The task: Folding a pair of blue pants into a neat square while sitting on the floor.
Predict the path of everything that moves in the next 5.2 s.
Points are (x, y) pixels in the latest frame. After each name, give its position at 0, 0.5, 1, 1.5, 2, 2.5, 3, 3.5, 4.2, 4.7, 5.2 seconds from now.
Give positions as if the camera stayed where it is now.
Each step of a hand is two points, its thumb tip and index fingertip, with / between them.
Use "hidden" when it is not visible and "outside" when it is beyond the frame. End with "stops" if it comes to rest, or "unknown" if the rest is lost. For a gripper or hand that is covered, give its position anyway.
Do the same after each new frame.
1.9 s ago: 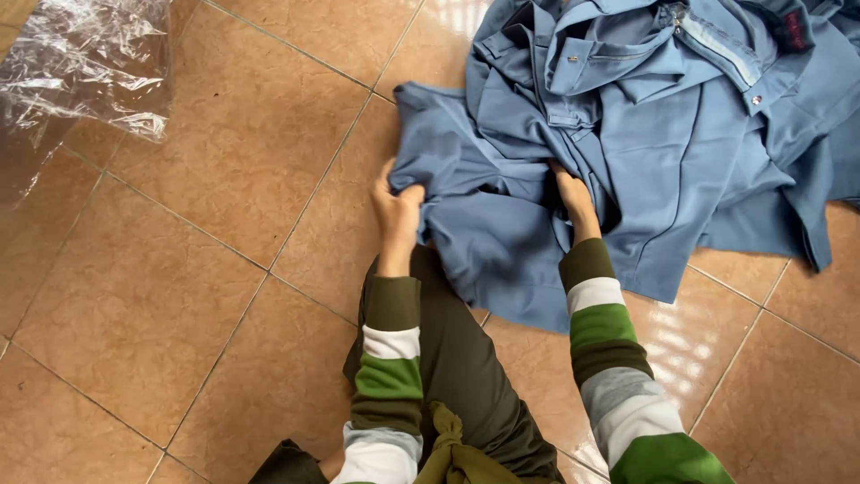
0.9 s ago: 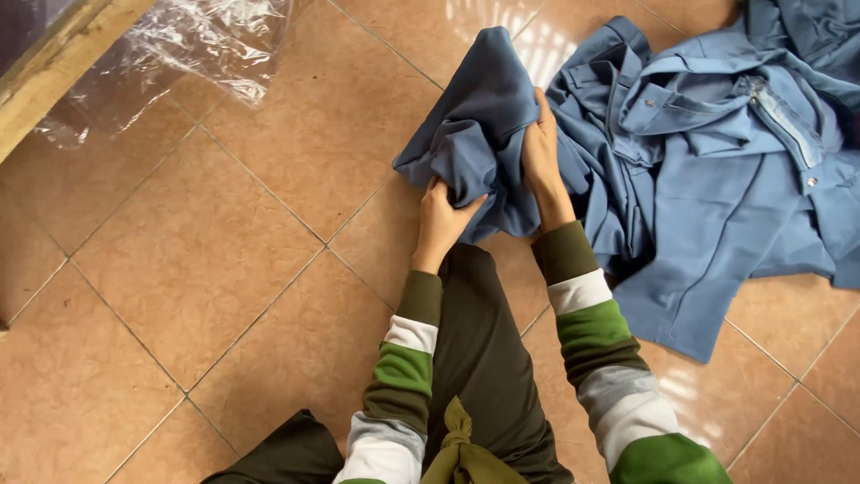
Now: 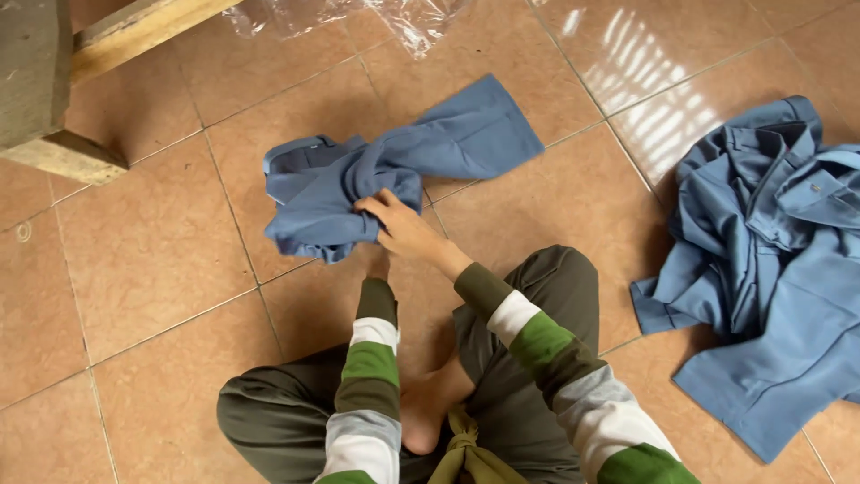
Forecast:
blue pants: (376, 175) (345, 235) (358, 245) (386, 239) (375, 239) (374, 256) (370, 262) (381, 268) (386, 255) (373, 276) (342, 289)
left hand: (363, 236)/(359, 228) (269, 260)/(268, 281) (272, 289)/(271, 278) (394, 279)/(402, 281) (275, 268)/(293, 269) (327, 246)/(334, 237) (276, 288)/(272, 288) (300, 266)/(268, 249) (316, 259)/(319, 234) (293, 256)/(298, 255) (294, 242)/(303, 238)
right hand: (375, 225)/(356, 206) (377, 275)/(378, 259) (414, 299)/(402, 246) (351, 272)/(349, 207) (379, 199)/(397, 192) (375, 275)/(363, 218) (405, 202)/(416, 187) (429, 193)/(411, 203) (388, 297)/(351, 291) (392, 261)/(379, 250) (321, 239)/(315, 233)

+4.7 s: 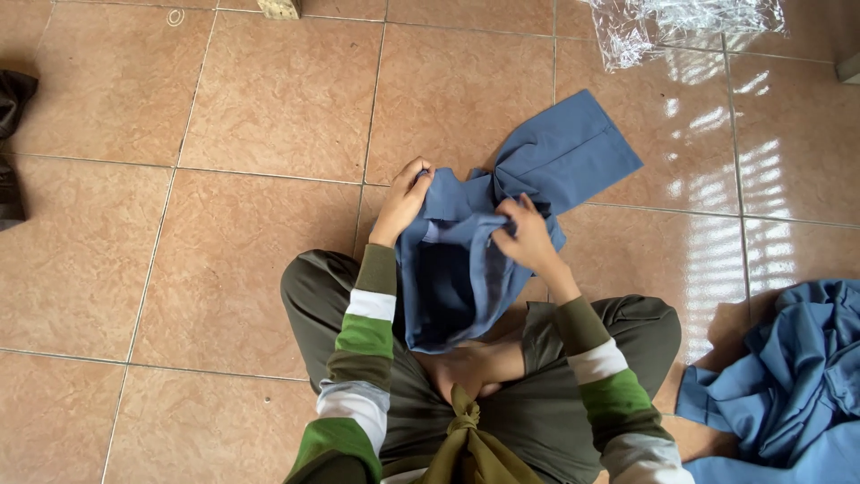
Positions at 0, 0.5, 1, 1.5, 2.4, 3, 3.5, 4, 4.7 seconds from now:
blue pants: (481, 235) (481, 226) (490, 219) (470, 224) (455, 226) (459, 230) (460, 222) (476, 158) (486, 177)
left hand: (431, 178)/(434, 180) (468, 162)/(471, 164) (477, 168)/(484, 153) (438, 212)/(456, 212) (338, 187)/(376, 196) (330, 178)/(361, 186) (314, 155)/(334, 156) (324, 68)/(334, 59) (333, 208)/(308, 184)
right hand: (498, 232)/(494, 216) (495, 173)/(492, 165) (509, 207)/(510, 153) (491, 247)/(475, 221) (462, 238)/(452, 185) (501, 241)/(497, 218) (549, 228)/(532, 222) (616, 128)/(614, 109) (480, 234)/(482, 228)

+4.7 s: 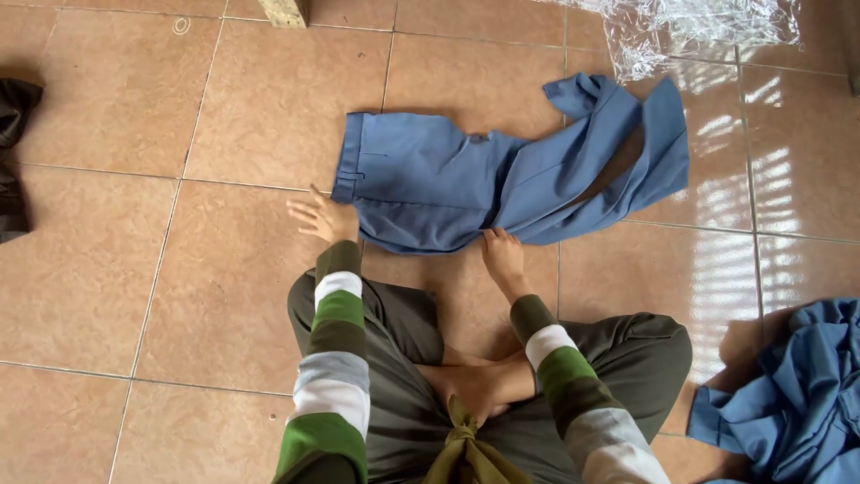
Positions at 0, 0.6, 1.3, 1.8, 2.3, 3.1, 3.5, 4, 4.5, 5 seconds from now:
blue pants: (490, 181) (469, 193) (438, 200) (446, 192) (444, 185) (424, 202) (427, 157) (420, 202) (410, 203) (405, 214)
left hand: (333, 210)/(308, 185) (407, 200)/(429, 169) (340, 172)/(346, 144) (322, 158)/(331, 133) (294, 172)/(288, 154) (320, 166)/(328, 152) (324, 133)/(325, 106) (325, 214)/(318, 205) (479, 239)/(487, 221) (394, 195)/(411, 170)
right hand: (483, 240)/(485, 233) (488, 237)/(489, 216) (486, 256)/(482, 248) (563, 213)/(576, 203) (594, 262)/(598, 256) (436, 181)/(431, 158) (580, 97)/(597, 61) (503, 266)/(499, 253) (521, 243)/(510, 211) (574, 223)/(567, 211)

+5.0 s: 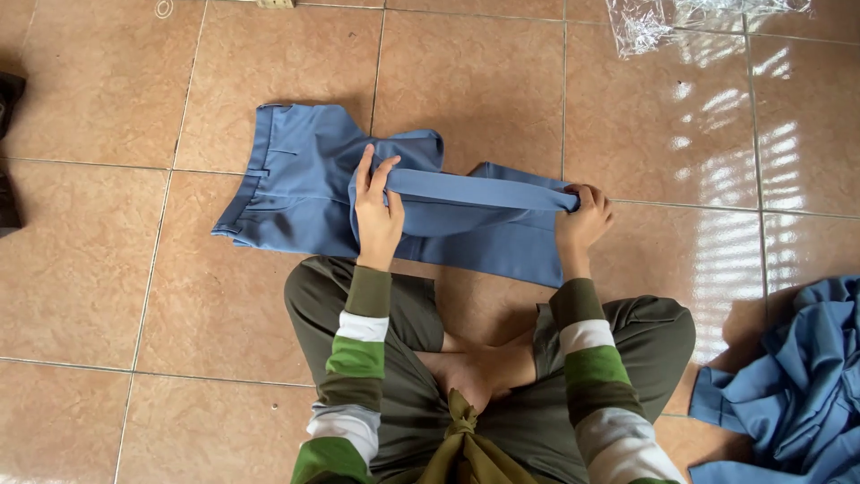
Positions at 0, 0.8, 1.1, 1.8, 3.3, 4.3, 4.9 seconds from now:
blue pants: (396, 202) (410, 200) (411, 201) (393, 195) (387, 194) (433, 195) (422, 182)
left hand: (383, 184)/(400, 158) (415, 258)/(404, 243) (446, 250)/(430, 218) (506, 206)/(489, 198) (477, 194)/(465, 165) (417, 205)/(397, 188) (417, 225)/(384, 190)
right hand: (572, 207)/(564, 194) (574, 259)/(560, 249) (564, 229)/(590, 231) (491, 236)/(493, 197) (487, 235)/(481, 191) (640, 181)/(644, 151) (580, 224)/(578, 205)

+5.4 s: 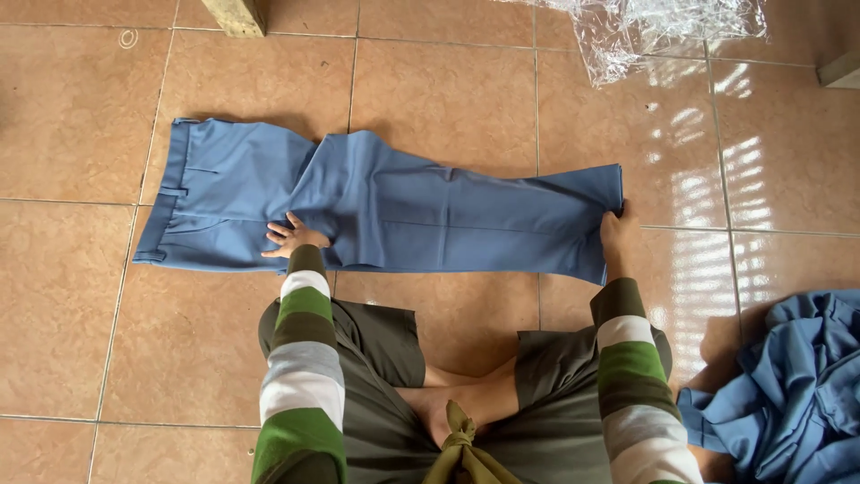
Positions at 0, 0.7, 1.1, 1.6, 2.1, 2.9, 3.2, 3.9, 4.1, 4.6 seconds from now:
blue pants: (376, 208) (378, 203) (399, 208) (416, 205) (417, 205) (380, 211) stops
left hand: (325, 245)/(286, 214) (403, 233)/(354, 207) (381, 210)/(361, 203) (368, 208)/(339, 181) (370, 220)/(325, 183) (394, 230)/(370, 201) (427, 236)/(405, 211) stops
right hand: (608, 214)/(614, 199) (510, 240)/(529, 219) (546, 240)/(566, 217) (569, 237)/(592, 212) (565, 239)/(592, 217) (486, 252)/(496, 226) (459, 232)/(474, 210) (580, 214)/(607, 199) (489, 213)/(501, 190) (493, 199)/(498, 175)

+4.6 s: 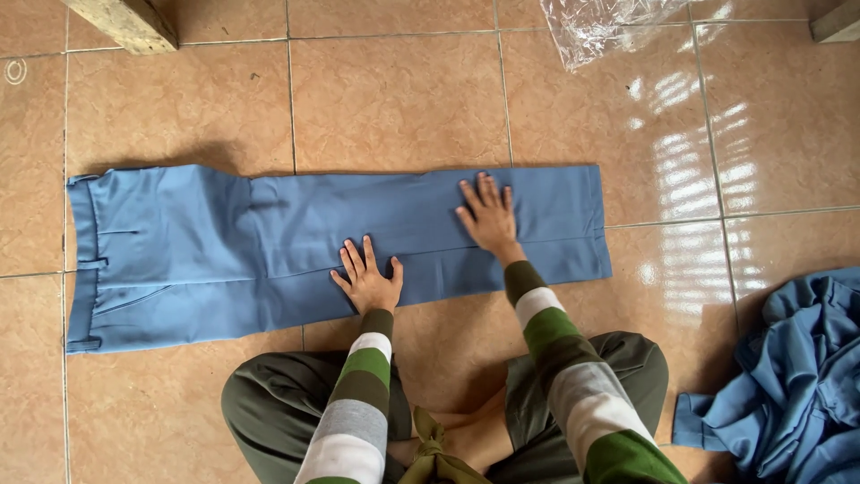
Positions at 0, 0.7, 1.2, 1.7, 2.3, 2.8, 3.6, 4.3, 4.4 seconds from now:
blue pants: (336, 245) (340, 245) (334, 247) (337, 245) (334, 242) (341, 240) (370, 234) (349, 241) (355, 239)
left hand: (392, 259)/(366, 235) (395, 258)/(369, 234) (395, 257)/(369, 234) (396, 258)/(369, 234) (364, 253)/(324, 233) (316, 240)/(291, 224) (343, 242)/(308, 221) (344, 246)/(310, 226) (351, 247)/(318, 228)
right hand: (458, 209)/(462, 182) (573, 237)/(594, 230) (522, 206)/(529, 210) (566, 222)/(578, 221) (566, 226)/(577, 213) (573, 208)/(581, 215) (599, 205)/(617, 203) (499, 234)/(513, 214) (505, 233)/(521, 211)

